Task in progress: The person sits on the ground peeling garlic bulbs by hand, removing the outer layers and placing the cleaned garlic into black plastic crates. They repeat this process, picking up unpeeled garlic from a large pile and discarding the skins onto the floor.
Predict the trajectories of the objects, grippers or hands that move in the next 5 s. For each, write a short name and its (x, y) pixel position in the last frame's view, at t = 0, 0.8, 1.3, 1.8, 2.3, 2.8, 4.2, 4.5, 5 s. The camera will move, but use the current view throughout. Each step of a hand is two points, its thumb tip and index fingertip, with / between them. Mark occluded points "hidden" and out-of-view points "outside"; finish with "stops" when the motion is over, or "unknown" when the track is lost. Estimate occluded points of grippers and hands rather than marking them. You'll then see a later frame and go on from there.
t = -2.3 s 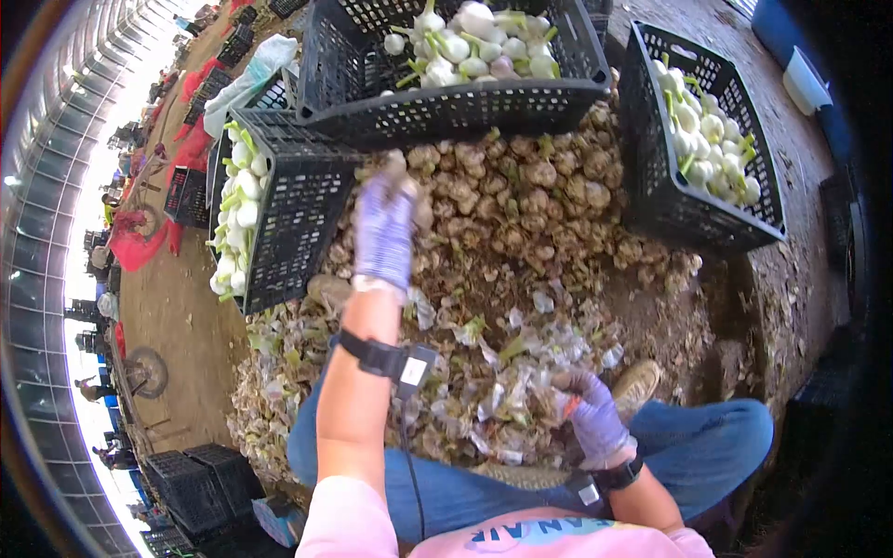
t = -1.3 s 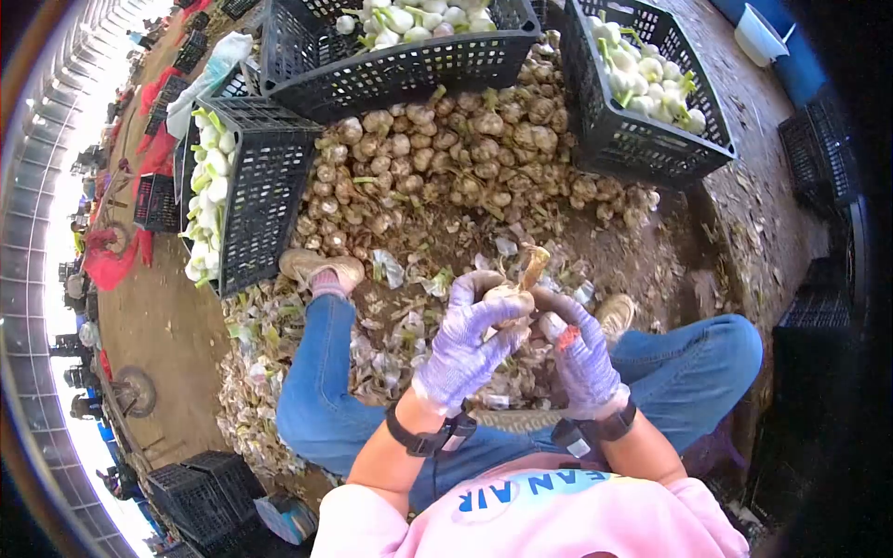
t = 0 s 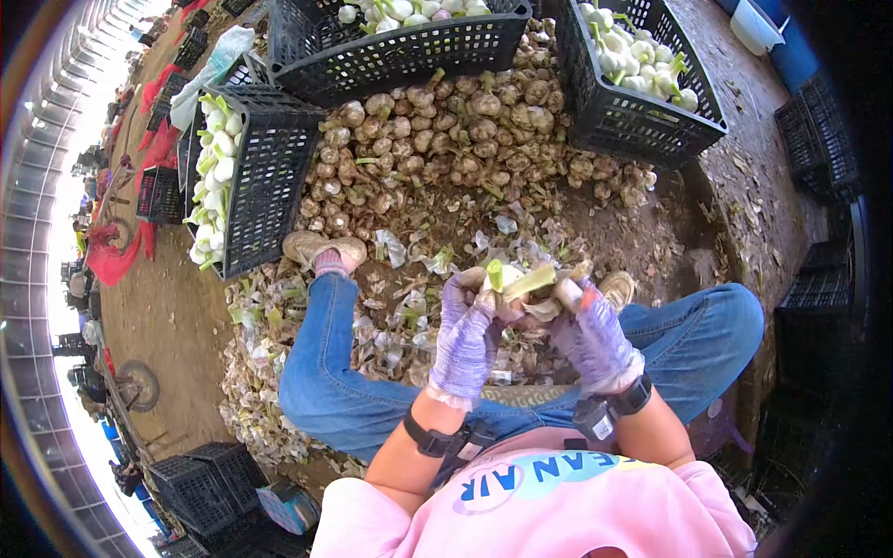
garlic bulb with green stem: (508, 286) (519, 304) (510, 325) (505, 346) (472, 268) (474, 222) hidden hidden hidden
garlic bulb with green stem: hidden hidden hidden hidden hidden hidden (512, 276) (514, 311) (508, 314)
left hand: (493, 294)/(487, 275) (503, 316)/(508, 276) (503, 329)/(505, 288) (502, 327)/(507, 291) (448, 269)/(465, 263) (443, 205)/(450, 200) (530, 301)/(508, 252) (529, 342)/(510, 280) (473, 289)/(514, 297)
right hand: (553, 295)/(535, 279) (556, 301)/(555, 278) (557, 313)/(551, 279) (542, 346)/(528, 316) (525, 345)/(512, 331) (523, 294)/(508, 288) (536, 272)/(532, 256) (533, 299)/(524, 286) (535, 315)/(529, 298)

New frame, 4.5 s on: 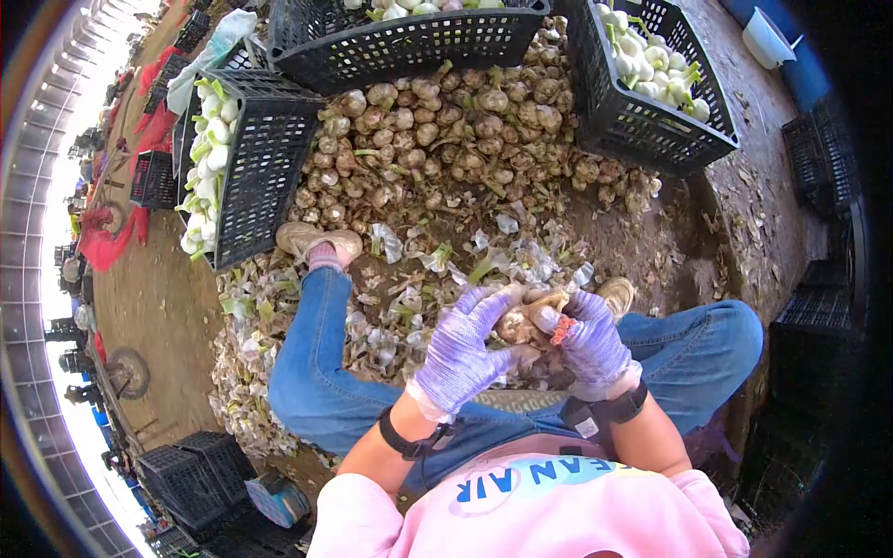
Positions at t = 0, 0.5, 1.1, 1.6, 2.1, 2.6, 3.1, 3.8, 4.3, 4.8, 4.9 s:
garlic bulb with green stem: (519, 324) (511, 324) (503, 335) (490, 315) (503, 327) (485, 320) (494, 316) (501, 330) (501, 311) (489, 317) (491, 315)
left hand: (533, 356)/(516, 291) (477, 299)/(518, 306) (509, 337)/(508, 295) (490, 340)/(479, 286) (512, 347)/(507, 303) (462, 329)/(459, 298) (502, 323)/(476, 269) (512, 352)/(488, 279) (479, 299)/(491, 279) (499, 344)/(483, 273) (503, 347)/(478, 272)
right hand: (540, 313)/(530, 297) (540, 327)/(533, 308) (560, 324)/(534, 310) (548, 320)/(543, 295) (528, 326)/(526, 309) (544, 304)/(538, 301) (526, 319)/(514, 296) (532, 326)/(519, 310) (530, 323)/(520, 301) (593, 272)/(574, 265) (572, 287)/(564, 274)

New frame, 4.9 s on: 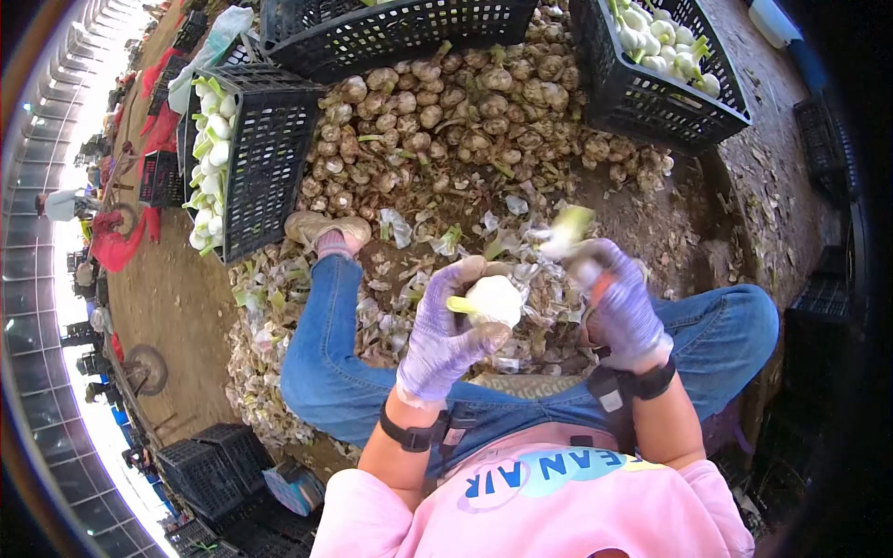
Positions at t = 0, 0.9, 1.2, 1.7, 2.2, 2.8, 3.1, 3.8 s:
garlic bulb with green stem: (493, 301) (513, 300) (518, 305) (474, 266) (512, 290) (493, 278) hidden hidden
left hand: (505, 336)/(479, 256) (507, 322)/(506, 287) (496, 329)/(496, 304) (443, 269)/(457, 257) (474, 285)/(491, 273) (471, 257)/(478, 258) (334, 82)/(335, 63) (417, 178)/(394, 176)
right hand: (579, 271)/(571, 256) (532, 314)/(536, 295) (547, 295)/(543, 288) (561, 301)/(566, 279) (564, 270)/(567, 264) (509, 342)/(508, 327) (522, 319)/(524, 305) (526, 275)/(523, 257)

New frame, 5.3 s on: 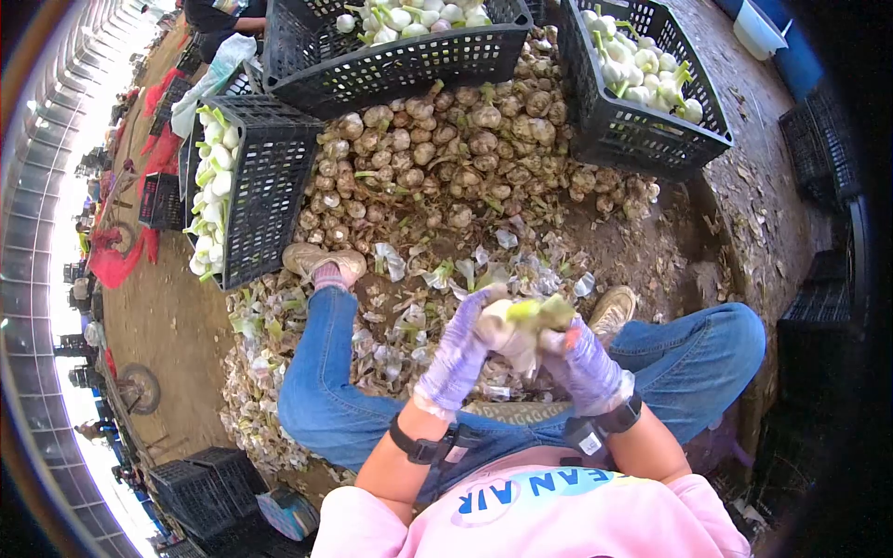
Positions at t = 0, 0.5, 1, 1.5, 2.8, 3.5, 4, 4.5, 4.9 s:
garlic bulb with green stem: (502, 324) (494, 317) (487, 373) (476, 318) hidden hidden hidden hidden hidden
garlic bulb with green stem: hidden hidden hidden hidden (460, 210) (512, 334) (489, 360) (500, 337) (499, 332)
left hand: (498, 322)/(504, 298) (488, 324)/(482, 290) (486, 348)/(488, 298) (452, 306)/(468, 298) (465, 212)/(453, 204) (525, 363)/(506, 290) (470, 333)/(510, 330) (490, 336)/(490, 309) (487, 328)/(489, 308)
right hand: (548, 332)/(523, 317) (584, 326)/(544, 302) (525, 368)/(511, 334) (566, 337)/(552, 312) (533, 285)/(531, 273) (530, 324)/(525, 307) (533, 364)/(520, 344) (522, 348)/(515, 321) (532, 342)/(522, 318)

